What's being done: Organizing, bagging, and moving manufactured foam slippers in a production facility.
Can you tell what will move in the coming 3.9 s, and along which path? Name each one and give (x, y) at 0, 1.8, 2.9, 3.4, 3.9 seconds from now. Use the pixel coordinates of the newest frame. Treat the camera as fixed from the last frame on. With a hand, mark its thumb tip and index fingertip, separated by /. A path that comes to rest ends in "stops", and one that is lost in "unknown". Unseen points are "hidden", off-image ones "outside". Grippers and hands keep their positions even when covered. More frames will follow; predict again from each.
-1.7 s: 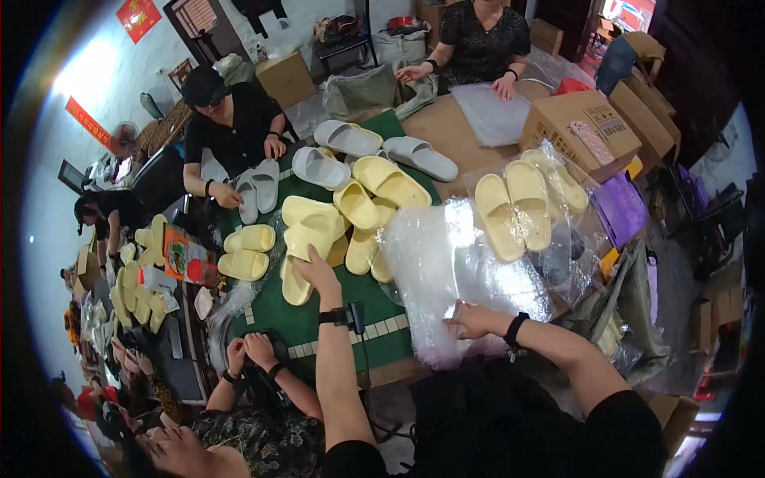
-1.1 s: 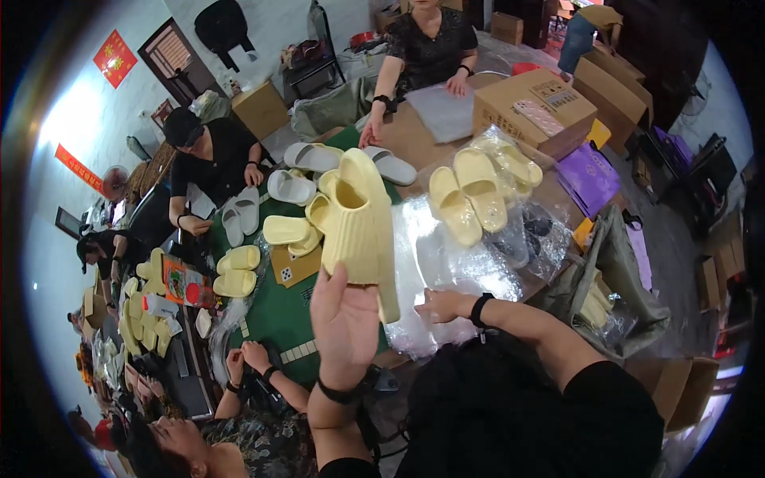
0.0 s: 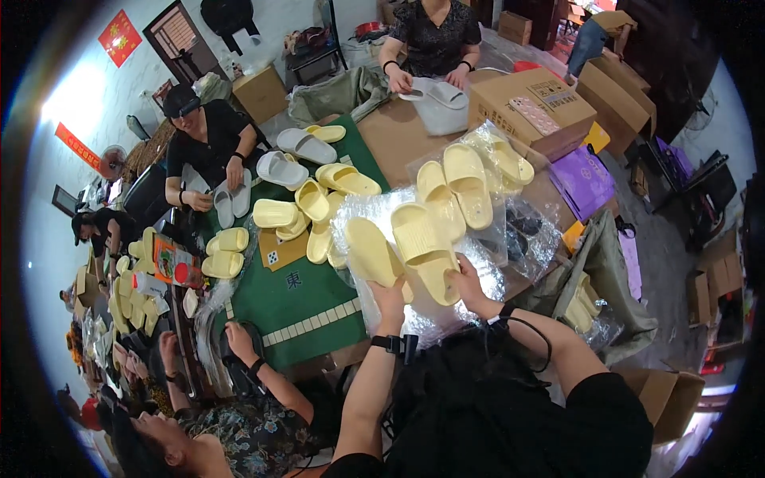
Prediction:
yellow foam slipper: (377, 257) (390, 273) (393, 278) stops
yellow foam slipper: (427, 251) (441, 262) stops
bunch of bagged slippers: (480, 189) (480, 189) (479, 195) (470, 201) (474, 200)
left hand: (401, 275)/(379, 266) (432, 303)/(424, 282) (444, 334)/(444, 312) stops
right hand: (448, 271)/(446, 256) (494, 234)/(513, 226) (528, 186)/(535, 172) (524, 207)/(523, 207) (531, 219)/(528, 216)

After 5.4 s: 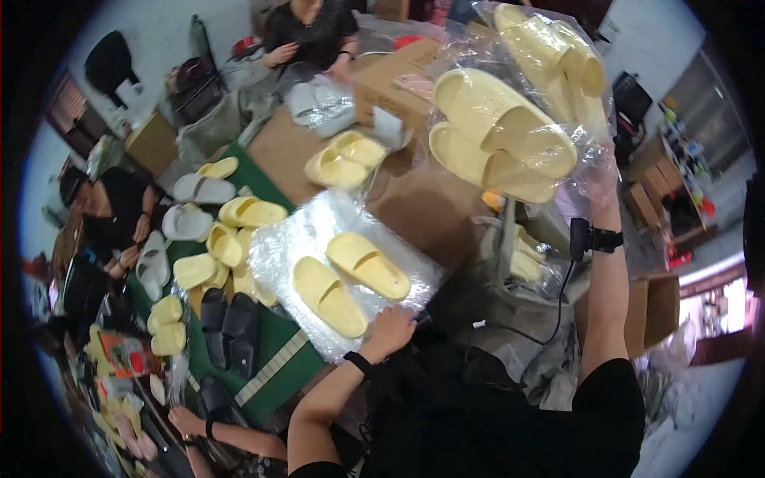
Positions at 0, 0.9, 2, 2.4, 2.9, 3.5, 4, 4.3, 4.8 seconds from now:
bunch of bagged slippers: (526, 114) (551, 258) (555, 257) (530, 242) (530, 242) (530, 242) (530, 242) hidden hidden
bagged pair of yellow slippers: (345, 161) (345, 161) (345, 161) (345, 161) (349, 175) (425, 149) (561, 250) (537, 250) (541, 259)
green woven sack: (532, 263) (566, 264) (567, 244) (539, 228) (530, 218) (536, 249) (576, 277) (581, 269) (587, 282)
left hand: (414, 324)/(410, 314) (486, 277)/(483, 281) (493, 275)/(490, 272) (495, 285)/(497, 278) (504, 279)/(500, 284) (497, 270)/(489, 272) (512, 267)/(499, 265) (510, 270)/(492, 259) (541, 290)/(523, 273)
right hand: (600, 139)/(582, 127) (581, 275)/(576, 275) (525, 280)/(522, 265) (475, 243)/(473, 237) (403, 189)/(413, 193) (489, 98)/(479, 95) (585, 238)/(592, 234) (543, 265)/(546, 254) (546, 278)/(544, 283)

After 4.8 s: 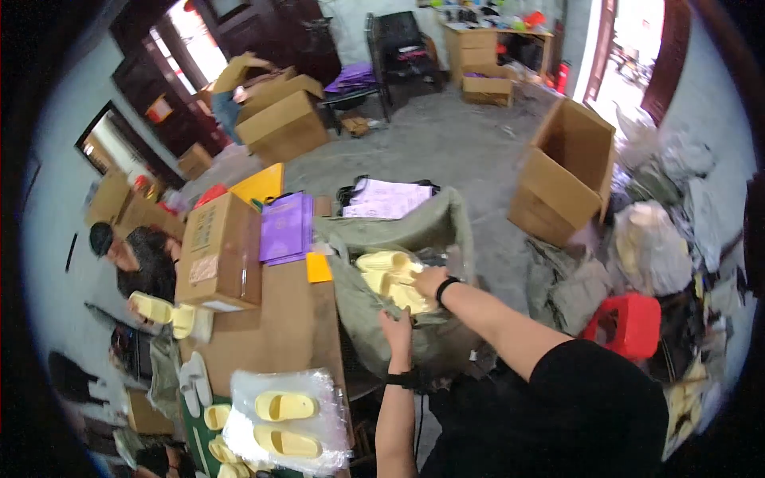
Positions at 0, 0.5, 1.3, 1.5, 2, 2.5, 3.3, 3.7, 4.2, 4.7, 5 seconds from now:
bagged pair of yellow slippers: (392, 278) (397, 287) (416, 285) stops
green woven sack: (404, 287) (419, 264) (414, 266) (408, 270) (402, 270) (407, 261) (390, 279) (394, 294) (398, 295) (403, 284) (421, 292)
left hand: (409, 307)/(388, 305) (415, 316)/(391, 320) (430, 321)/(420, 330) (430, 331)/(425, 340) (438, 323)/(434, 335) (434, 290)/(432, 302) (454, 275)/(450, 269) (461, 283)/(457, 279) (467, 264)/(458, 274) (467, 262)/(461, 265) (498, 275)/(492, 284)
right hand: (417, 282)/(425, 283) (428, 293)/(430, 291) (456, 200)/(464, 208) (441, 195)/(448, 208) (448, 230)/(448, 235) (444, 213)/(454, 211) (457, 264)/(455, 260) (352, 229)/(359, 236) (306, 226)/(311, 244) (303, 261)/(299, 262) (333, 261)/(322, 263)

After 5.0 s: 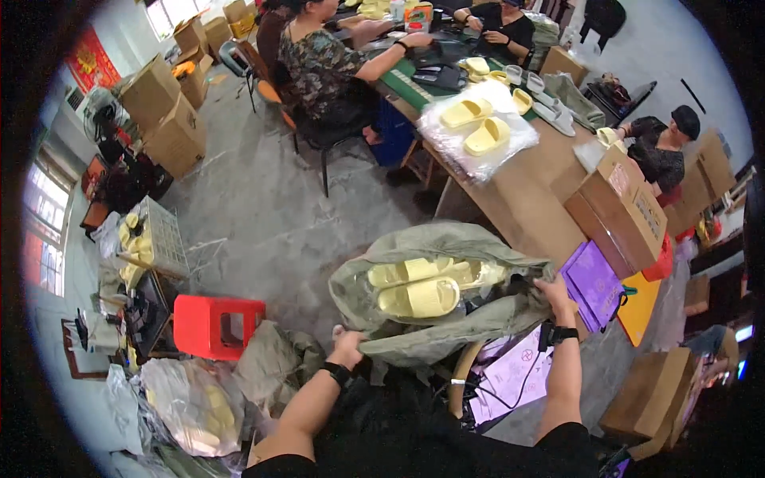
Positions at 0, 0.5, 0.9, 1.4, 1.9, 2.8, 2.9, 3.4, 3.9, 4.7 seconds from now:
green woven sack: (440, 296) (386, 287) (292, 236) (220, 188) (232, 203) (211, 206) (214, 200) (201, 166) (190, 147) (172, 113)
left hand: (365, 346)/(369, 336) (305, 308)/(311, 308) (239, 266)/(251, 264) (187, 192)/(197, 191) (254, 184)/(257, 186) (202, 231)/(208, 228) (195, 249)/(202, 248) (187, 267)/(193, 268) (178, 264)/(182, 267) (162, 182)/(165, 184)
right hand: (536, 279)/(544, 273) (499, 215)/(494, 220) (389, 131)/(393, 130) (277, 108)/(277, 115) (275, 212)/(275, 214) (225, 198)/(225, 200) (230, 177)/(230, 180) (222, 127)/(218, 131) (205, 119)/(205, 122) (179, 92)/(184, 91)

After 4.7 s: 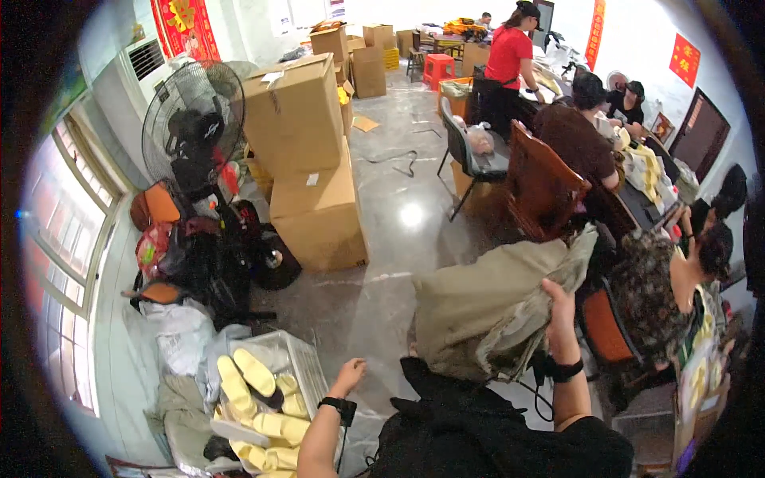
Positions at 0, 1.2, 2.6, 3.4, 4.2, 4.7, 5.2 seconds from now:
green woven sack: (496, 305) (401, 155) (396, 81) (387, 59) (419, 22) (449, 19) (468, 30)
left hand: (365, 366)/(364, 362) (382, 189)/(372, 186) (375, 92)/(374, 89) (364, 62)/(367, 64) (408, 24)/(409, 23) (455, 12)/(457, 10) (448, 58)/(453, 55)
right hand: (549, 281)/(547, 275) (364, 146)/(374, 159) (387, 64)/(387, 67) (380, 42)/(380, 50) (419, 14)/(420, 15) (454, 1)/(456, 1) (478, 22)/(479, 23)

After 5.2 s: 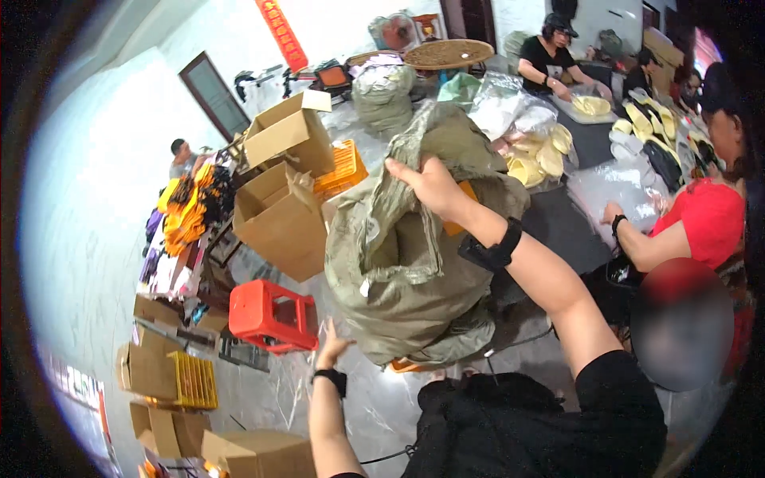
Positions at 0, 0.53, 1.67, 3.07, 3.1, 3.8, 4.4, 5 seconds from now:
green woven sack: (412, 245) (419, 220) hidden hidden hidden hidden hidden hidden
left hand: (360, 339)/(331, 312) (380, 310)/(376, 300) (594, 407)/(591, 407) (704, 357)/(698, 359) (705, 353)/(700, 354) (723, 321)/(719, 320) (733, 283)/(731, 285) (743, 292)/(739, 294)
right hand: (392, 161)/(386, 164) (430, 170)/(441, 161) (568, 475)/(566, 477) (719, 377)/(716, 379) (719, 377)/(716, 379) unknown

